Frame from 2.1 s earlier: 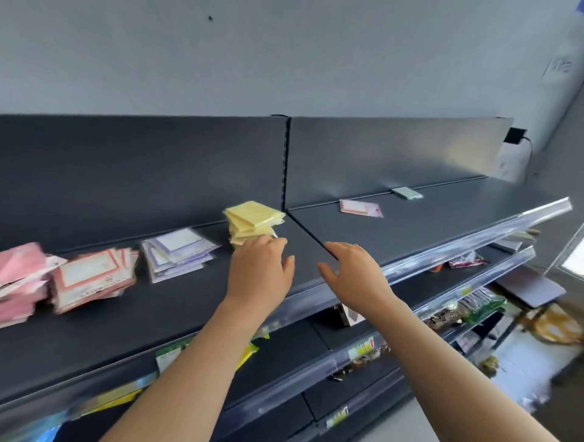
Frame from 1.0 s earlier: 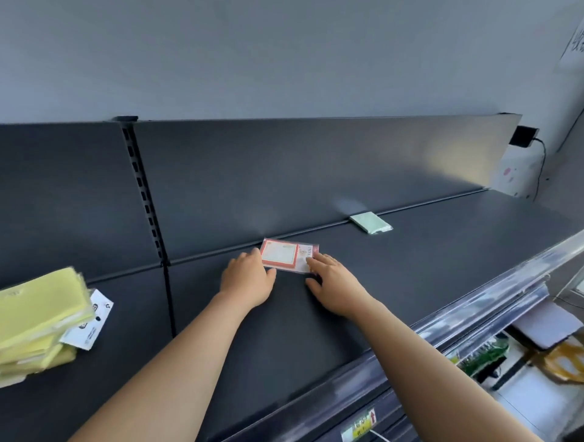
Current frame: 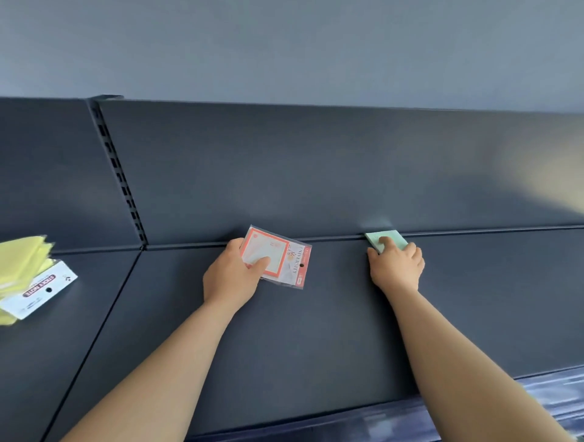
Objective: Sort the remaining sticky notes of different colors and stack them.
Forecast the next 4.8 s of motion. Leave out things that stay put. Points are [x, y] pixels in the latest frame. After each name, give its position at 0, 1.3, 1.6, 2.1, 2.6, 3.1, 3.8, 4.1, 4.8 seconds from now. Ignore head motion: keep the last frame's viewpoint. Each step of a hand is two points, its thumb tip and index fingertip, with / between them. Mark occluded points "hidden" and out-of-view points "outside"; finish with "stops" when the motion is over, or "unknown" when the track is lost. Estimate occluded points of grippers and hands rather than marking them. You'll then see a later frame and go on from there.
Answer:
orange-bordered sticky note pack: [276, 258] outside outside outside outside outside outside outside outside
green sticky note pad: [387, 242] outside outside outside outside outside outside outside outside
left hand: [263, 254]/[249, 242] outside outside outside outside outside outside outside outside
right hand: [374, 249]/[385, 243] outside outside outside outside outside outside outside outside

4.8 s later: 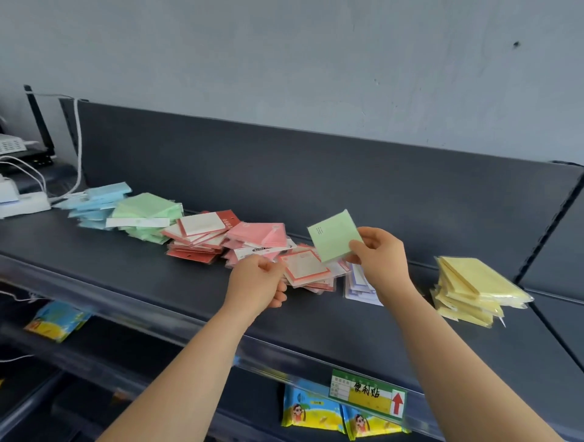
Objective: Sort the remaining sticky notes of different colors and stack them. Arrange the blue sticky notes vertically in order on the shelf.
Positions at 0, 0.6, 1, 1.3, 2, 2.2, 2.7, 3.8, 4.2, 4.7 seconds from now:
green sticky note pad: [335, 236] [184, 208] [133, 194] [139, 204] [152, 206] [158, 207] [179, 204] [153, 195] stops
pile of green sticky notes: [145, 218] [145, 218] [145, 218] [145, 218] [152, 220] [158, 221] [179, 217] [131, 201] stops
pile of red sticky notes: [201, 237] [201, 237] [201, 237] [201, 237] [191, 231] [196, 231] [220, 226] [211, 225] stops
pile of pink sticky notes: [256, 242] [256, 242] [256, 242] [256, 242] [256, 242] [256, 242] [264, 240] [228, 238] stops
small blue sticky note pack: hidden hidden hidden [108, 192] [108, 192] [108, 192] [108, 192] [91, 186] [78, 197] [51, 221]
wide blue sticky note pack: hidden hidden hidden hidden hidden hidden [83, 198] [78, 194] [89, 196] [72, 202]
left hand: [279, 262]/[281, 274] [158, 207]/[158, 201] [111, 198]/[113, 192] [119, 201]/[118, 196] [139, 203]/[140, 215] [146, 205]/[145, 215] [172, 203]/[169, 214] [80, 198]/[79, 195] [81, 200]/[73, 189] [54, 187]/[56, 189]
right hand: [358, 244]/[352, 232] [206, 207]/[204, 203] [151, 203]/[158, 206] [158, 201]/[165, 200] [158, 250]/[190, 207] [167, 256]/[193, 206] [190, 246]/[218, 203] [105, 190]/[132, 183] [121, 205]/[122, 208] [101, 207]/[116, 199]

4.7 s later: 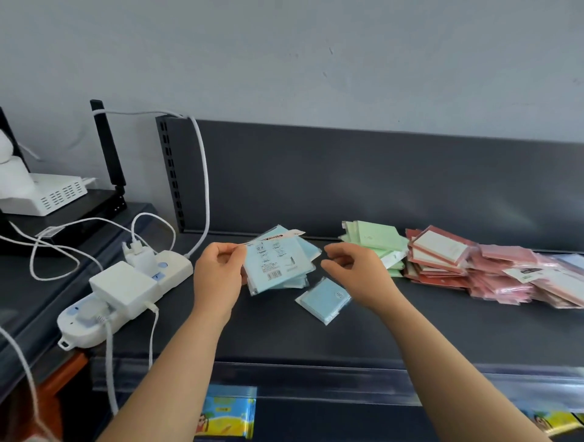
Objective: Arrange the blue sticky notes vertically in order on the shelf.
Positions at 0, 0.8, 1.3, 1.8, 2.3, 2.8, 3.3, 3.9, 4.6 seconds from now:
wide blue sticky note pack: [276, 262] [257, 229] [232, 249] [239, 236] [231, 245] [252, 253] [245, 250] [283, 224] [285, 228]
wide blue sticky note pack: [306, 249] [306, 249] [289, 244] [288, 233] [226, 240] [248, 250] [244, 248] [282, 222] [284, 226]
wide blue sticky note pack: hidden hidden [268, 266] [268, 266] [271, 256] [281, 266] [300, 263] [287, 226] [285, 228]
left hand: [240, 246]/[241, 248] [278, 226]/[263, 209] [222, 234]/[223, 235] [235, 215]/[243, 218] [219, 233]/[223, 228] [243, 244]/[252, 241] [230, 239]/[237, 236] [278, 217]/[274, 211] [266, 233]/[265, 226]
right hand: [323, 262]/[324, 247] [284, 246]/[268, 232] [299, 255]/[311, 230] [308, 227]/[308, 217] [281, 257]/[293, 247] [290, 265]/[295, 254] [320, 251]/[321, 259] [305, 219]/[309, 217] [304, 236]/[302, 223]

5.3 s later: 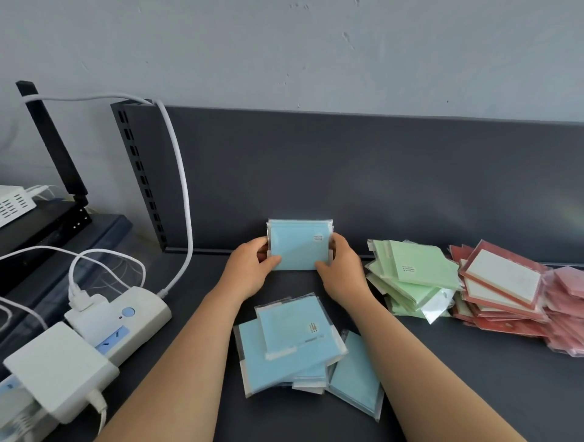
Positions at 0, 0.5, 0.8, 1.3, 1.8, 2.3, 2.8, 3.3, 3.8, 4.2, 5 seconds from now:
small blue sticky note pack: [291, 324] [291, 324] [290, 319] [349, 317] [379, 384] stops
wide blue sticky note pack: [286, 358] [286, 358] [287, 356] [280, 326] [316, 261] [301, 252] [299, 258] [304, 282] stops
square blue sticky note pack: hidden hidden hidden [286, 346] [286, 346] [286, 346] [286, 346] [286, 346] [264, 287] [261, 299] [238, 315]
left hand: [278, 255]/[278, 238] [272, 243]/[255, 225] [295, 363]/[260, 298] [263, 307]/[246, 312] [286, 274]/[271, 252] [270, 253]/[267, 240] [279, 267]/[269, 263] [296, 305]/[264, 292] [265, 289]/[252, 291] [258, 298]/[257, 298] [224, 316]/[227, 320]
right hand: [322, 263]/[321, 238] [310, 254]/[319, 240] [297, 324]/[303, 286] [375, 324]/[366, 307] [340, 300]/[336, 300] [336, 253]/[315, 232] [336, 269]/[332, 252] [326, 293]/[327, 279] [354, 321]/[356, 306] [340, 337]/[336, 308] [317, 350]/[317, 314]

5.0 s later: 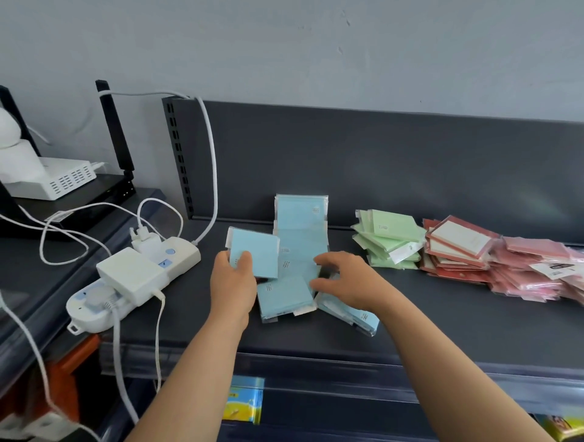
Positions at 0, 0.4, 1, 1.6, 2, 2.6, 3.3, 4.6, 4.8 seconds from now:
wide blue sticky note pack: [302, 244] [302, 244] [302, 244] [302, 244] [294, 246] [301, 223] [301, 228] [302, 207] [301, 207]
square blue sticky note pack: [253, 252] [245, 249] [267, 237] [247, 235] [244, 238] [296, 245] [305, 249] [300, 222] [300, 222]
square blue sticky note pack: [301, 272] [299, 271] [310, 248] [250, 235] [246, 238] [298, 245] [305, 249] [300, 222] [300, 222]
left hand: [243, 252]/[245, 254] [234, 251]/[238, 248] [259, 243]/[265, 229] [245, 234]/[236, 223] [239, 239]/[232, 225] [288, 242]/[286, 233] [292, 254]/[275, 229] [289, 235]/[271, 206] [290, 240]/[280, 213]
right hand: [310, 280]/[312, 259] [309, 274]/[314, 260] [317, 242]/[323, 224] [300, 279]/[305, 246] [304, 284]/[311, 244] [301, 249]/[308, 240] [309, 251]/[325, 227] [312, 237]/[335, 207] [308, 237]/[322, 220]

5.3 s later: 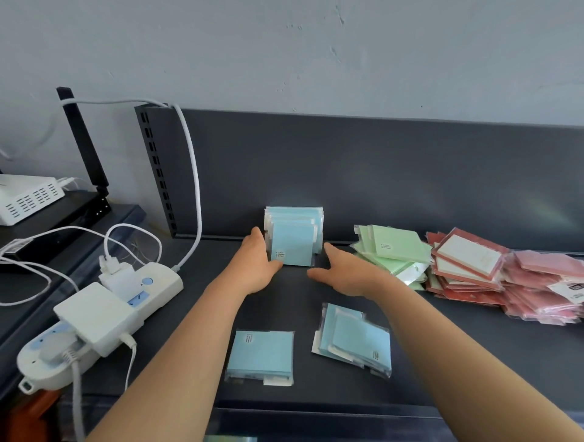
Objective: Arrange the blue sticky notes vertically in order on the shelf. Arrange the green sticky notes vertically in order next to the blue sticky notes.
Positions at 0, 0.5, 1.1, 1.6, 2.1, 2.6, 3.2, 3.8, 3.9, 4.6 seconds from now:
small blue sticky note pack: [339, 334] [341, 331] [349, 295] [337, 291] hidden hidden hidden hidden hidden hidden
small blue sticky note pack: [362, 342] [361, 339] [364, 298] [345, 291] [316, 276] [297, 280] [295, 254] [294, 254] [293, 255] [295, 260]
blue sticky note pack with white tab: [261, 355] [262, 356] [292, 298] [296, 278] [294, 283] [294, 282] [294, 254] stops
left hand: [282, 258]/[268, 233] [275, 374]/[266, 329] [277, 287]/[282, 278] [288, 284]/[283, 266] [281, 274]/[288, 271] [276, 280]/[276, 265] [277, 257]/[274, 253] [277, 256]/[273, 244] [276, 251]/[265, 240] [379, 240]/[346, 239]
right hand: [307, 270]/[314, 249] [349, 364]/[344, 304] [339, 300]/[346, 283] [325, 284]/[327, 285] [331, 292]/[328, 271] [309, 289]/[306, 279] [304, 267]/[313, 251] [301, 268]/[309, 243] [302, 267]/[311, 245] [421, 251]/[423, 236]

